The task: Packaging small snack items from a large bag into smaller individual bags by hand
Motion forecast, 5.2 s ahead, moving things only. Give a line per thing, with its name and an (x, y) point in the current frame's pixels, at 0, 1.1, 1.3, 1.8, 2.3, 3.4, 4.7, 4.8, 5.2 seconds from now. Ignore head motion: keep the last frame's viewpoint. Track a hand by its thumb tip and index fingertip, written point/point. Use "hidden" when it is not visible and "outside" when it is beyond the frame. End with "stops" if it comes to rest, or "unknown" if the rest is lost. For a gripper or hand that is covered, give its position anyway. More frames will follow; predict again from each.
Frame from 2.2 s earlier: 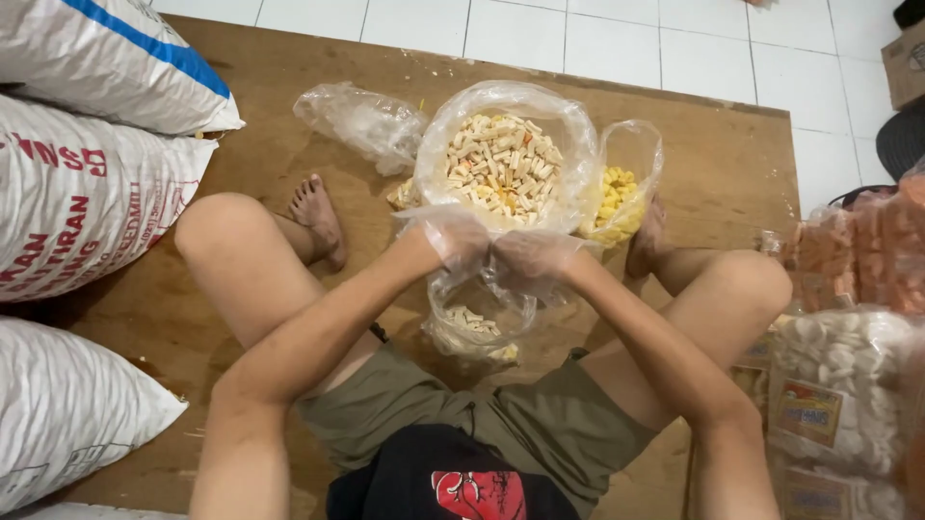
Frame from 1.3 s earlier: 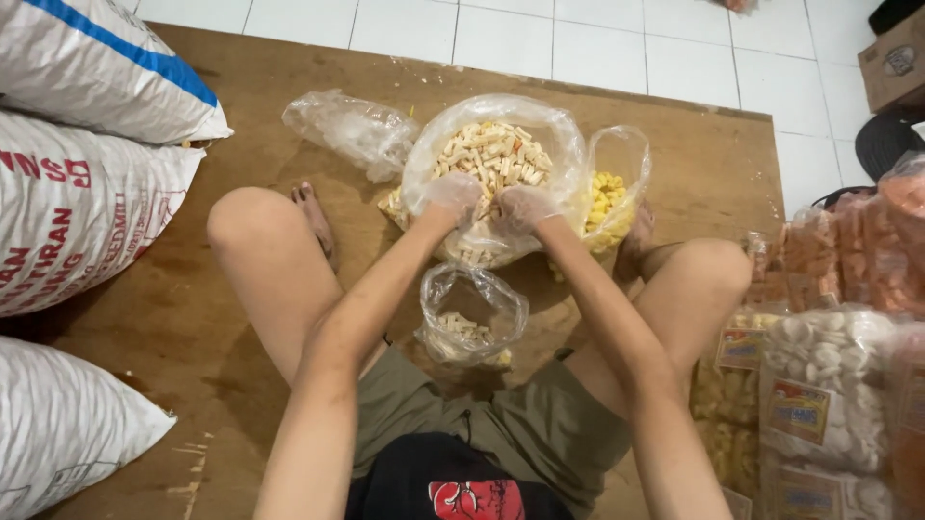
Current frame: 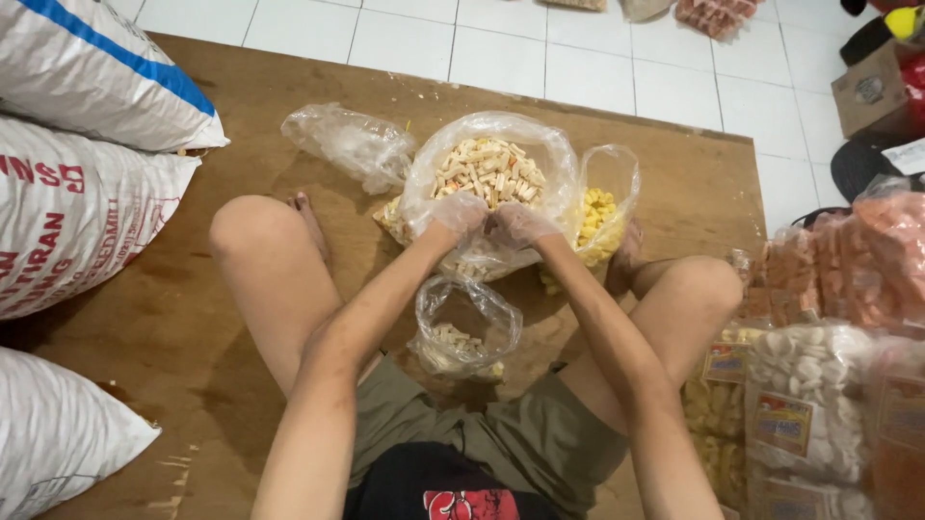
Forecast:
handful of pale snack sticks: (490, 217) (481, 274) (511, 267) (500, 253) (484, 217) (493, 181) (485, 216) (485, 215) (489, 209)
left hand: (493, 220)/(485, 228) (462, 306)/(456, 293) (459, 283)/(452, 276) (477, 205)/(472, 212) (463, 220)/(458, 224) (488, 203)/(484, 193) (472, 218)/(471, 224) (473, 216)/(472, 223) (474, 211)/(474, 216)
right hand: (488, 238)/(490, 235) (514, 250)/(517, 245) (522, 274)/(513, 267) (499, 270)/(506, 272) (487, 228)/(491, 233) (492, 204)/(495, 215) (482, 226)/(488, 228) (483, 227)/(489, 226) (489, 219)/(487, 214)

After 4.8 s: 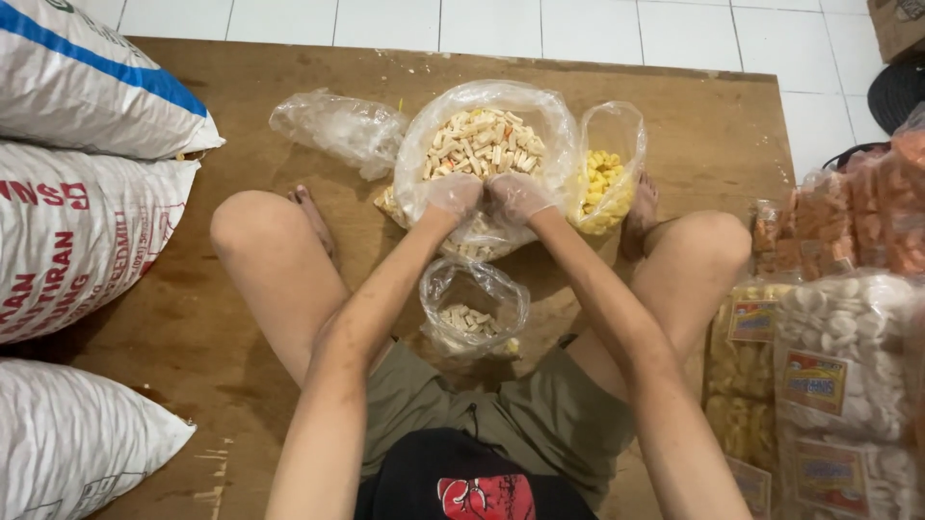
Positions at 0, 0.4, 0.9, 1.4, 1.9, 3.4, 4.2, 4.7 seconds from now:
handful of pale snack sticks: (486, 194) (488, 187) (489, 177) (492, 208) hidden (498, 178) (498, 225) (493, 198)
left hand: (473, 196)/(473, 203) (473, 190)/(475, 195) (487, 192)/(477, 190) (460, 242)/(464, 230) (467, 217)/(468, 208) (478, 215)/(470, 208) (491, 276)/(486, 265) (496, 221)/(488, 217)
right hand: (485, 206)/(491, 204) (490, 198)/(487, 192) (504, 207)/(491, 200) (512, 226)/(501, 213) (524, 198)/(531, 196) (509, 187)/(515, 187) (519, 200)/(528, 205) (504, 209)/(511, 213)

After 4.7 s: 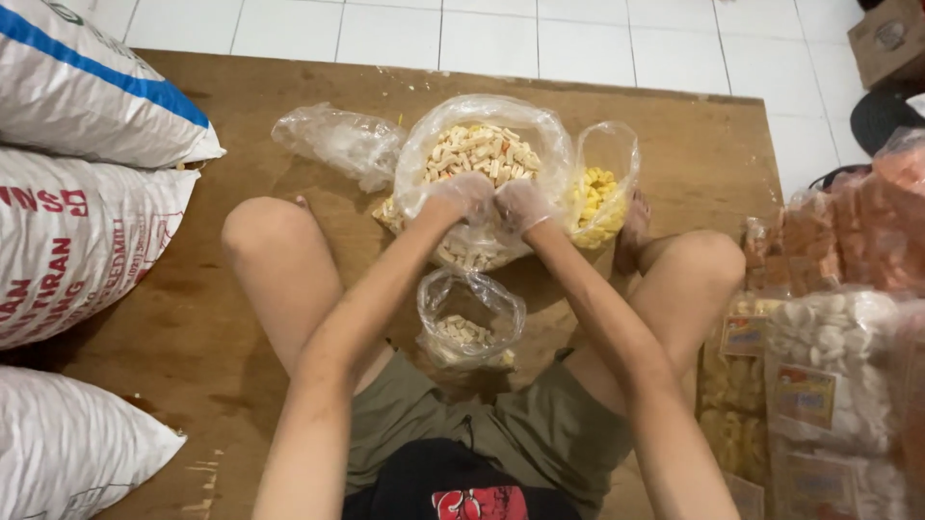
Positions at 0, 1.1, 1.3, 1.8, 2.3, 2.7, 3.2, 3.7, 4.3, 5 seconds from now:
handful of pale snack sticks: (494, 199) (493, 213) (489, 252) hidden hidden hidden hidden (484, 167) (474, 245) (475, 216)
left hand: (497, 222)/(489, 217) (471, 214)/(460, 218) (477, 240)/(469, 240) (459, 204)/(457, 196) (444, 191)/(443, 197) (442, 194)/(442, 202) (459, 191)/(452, 192) (472, 179)/(471, 175) (450, 286)/(450, 273) (458, 199)/(454, 203)
right hand: (504, 211)/(511, 215) (497, 231)/(492, 225) (505, 276)/(499, 262) (497, 203)/(490, 193) (519, 210)/(522, 212) (514, 213)/(519, 215) (511, 209)/(515, 212) (502, 194)/(493, 189) (495, 230)/(498, 224) (505, 211)/(501, 200)

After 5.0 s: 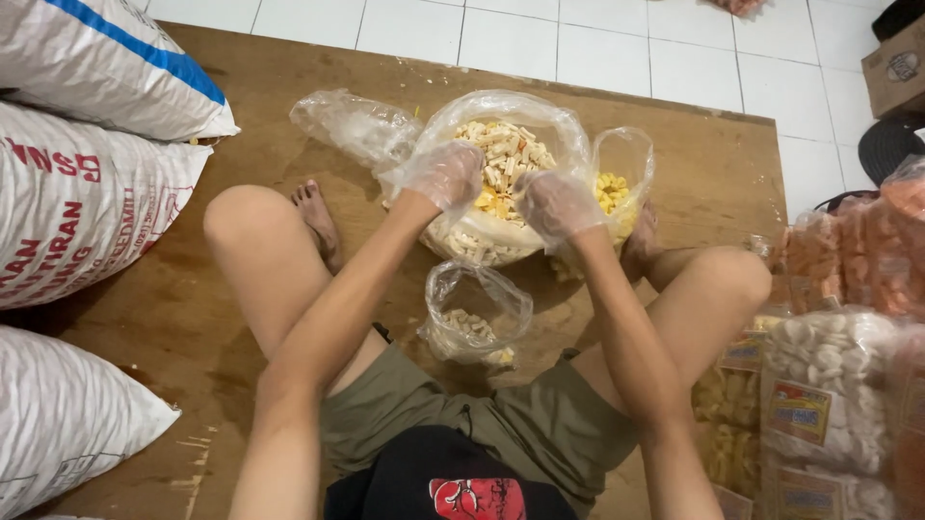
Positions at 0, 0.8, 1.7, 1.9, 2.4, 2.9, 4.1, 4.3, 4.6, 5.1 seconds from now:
handful of pale snack sticks: (489, 217) (491, 188) (510, 170) (503, 201) (491, 257) (486, 266) hidden hidden (505, 193) (494, 196)
left hand: (472, 198)/(468, 201) (485, 178)/(485, 185) (501, 184)/(496, 189) (487, 232)/(475, 225) (474, 259)/(468, 265) (462, 214)/(453, 211) (484, 173)/(486, 176) (486, 195)/(493, 186) (493, 227)/(487, 217) (475, 203)/(466, 199)
right hand: (522, 213)/(518, 201) (492, 187)/(491, 188) (514, 180)/(509, 188) (523, 203)/(520, 208) (508, 275)/(516, 277) (486, 278)/(490, 277) (522, 185)/(514, 185) (525, 185)/(517, 181) (500, 205)/(495, 200) (493, 210)/(493, 204)

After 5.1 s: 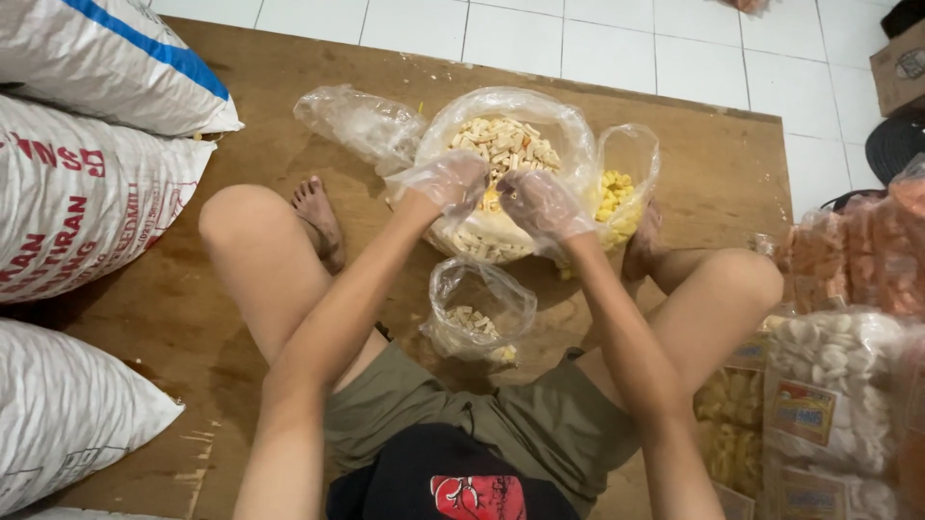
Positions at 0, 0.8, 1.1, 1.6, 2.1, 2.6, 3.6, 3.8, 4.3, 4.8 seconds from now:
handful of pale snack sticks: (498, 193) (486, 197) (487, 195) (510, 161) (509, 216) (494, 268) hidden hidden (499, 161) (495, 219)
left hand: (479, 200)/(470, 196) (469, 198)/(465, 198) (469, 201)/(465, 198) (502, 171)/(502, 163) (485, 249)/(489, 235) (473, 190)/(469, 185) (470, 185)/(467, 187) (476, 178)/(477, 183) (497, 182)/(497, 178) (474, 247)/(470, 244)
right hand: (498, 207)/(497, 201) (481, 209)/(483, 196) (489, 207)/(485, 199) (503, 190)/(506, 179) (513, 231)/(523, 226) (495, 294)/(498, 291) (520, 203)/(523, 202) (519, 192)/(512, 182) (492, 179)/(492, 170) (509, 235)/(498, 229)

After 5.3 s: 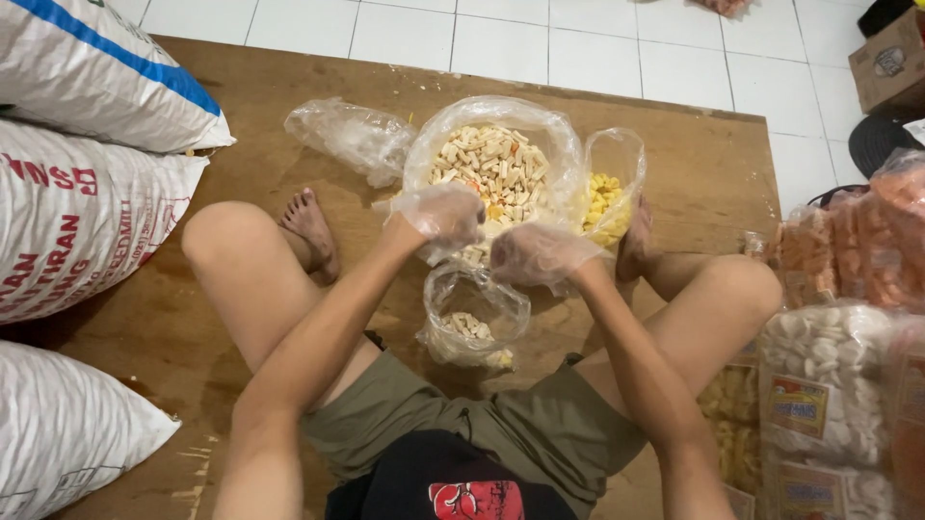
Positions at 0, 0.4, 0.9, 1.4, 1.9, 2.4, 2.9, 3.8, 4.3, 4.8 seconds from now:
handful of pale snack sticks: (496, 256) (490, 221) (485, 194) (483, 194) (481, 193) (491, 178) (516, 184) (494, 274) hidden hidden
left hand: (481, 249)/(471, 239) (477, 199)/(472, 186) (474, 203)/(466, 199) (472, 200)/(470, 201) (472, 200)/(474, 202) (486, 191)/(488, 191) (503, 203)/(505, 205) (477, 213)/(468, 200) (462, 209)/(464, 199) (475, 206)/(466, 208)
right hand: (498, 276)/(498, 274) (506, 202)/(506, 190) (496, 198)/(494, 192) (485, 203)/(487, 187) (477, 207)/(473, 183) (491, 193)/(491, 189) (524, 211)/(523, 212) (498, 296)/(495, 286) (493, 203)/(493, 194) (489, 212)/(489, 201)

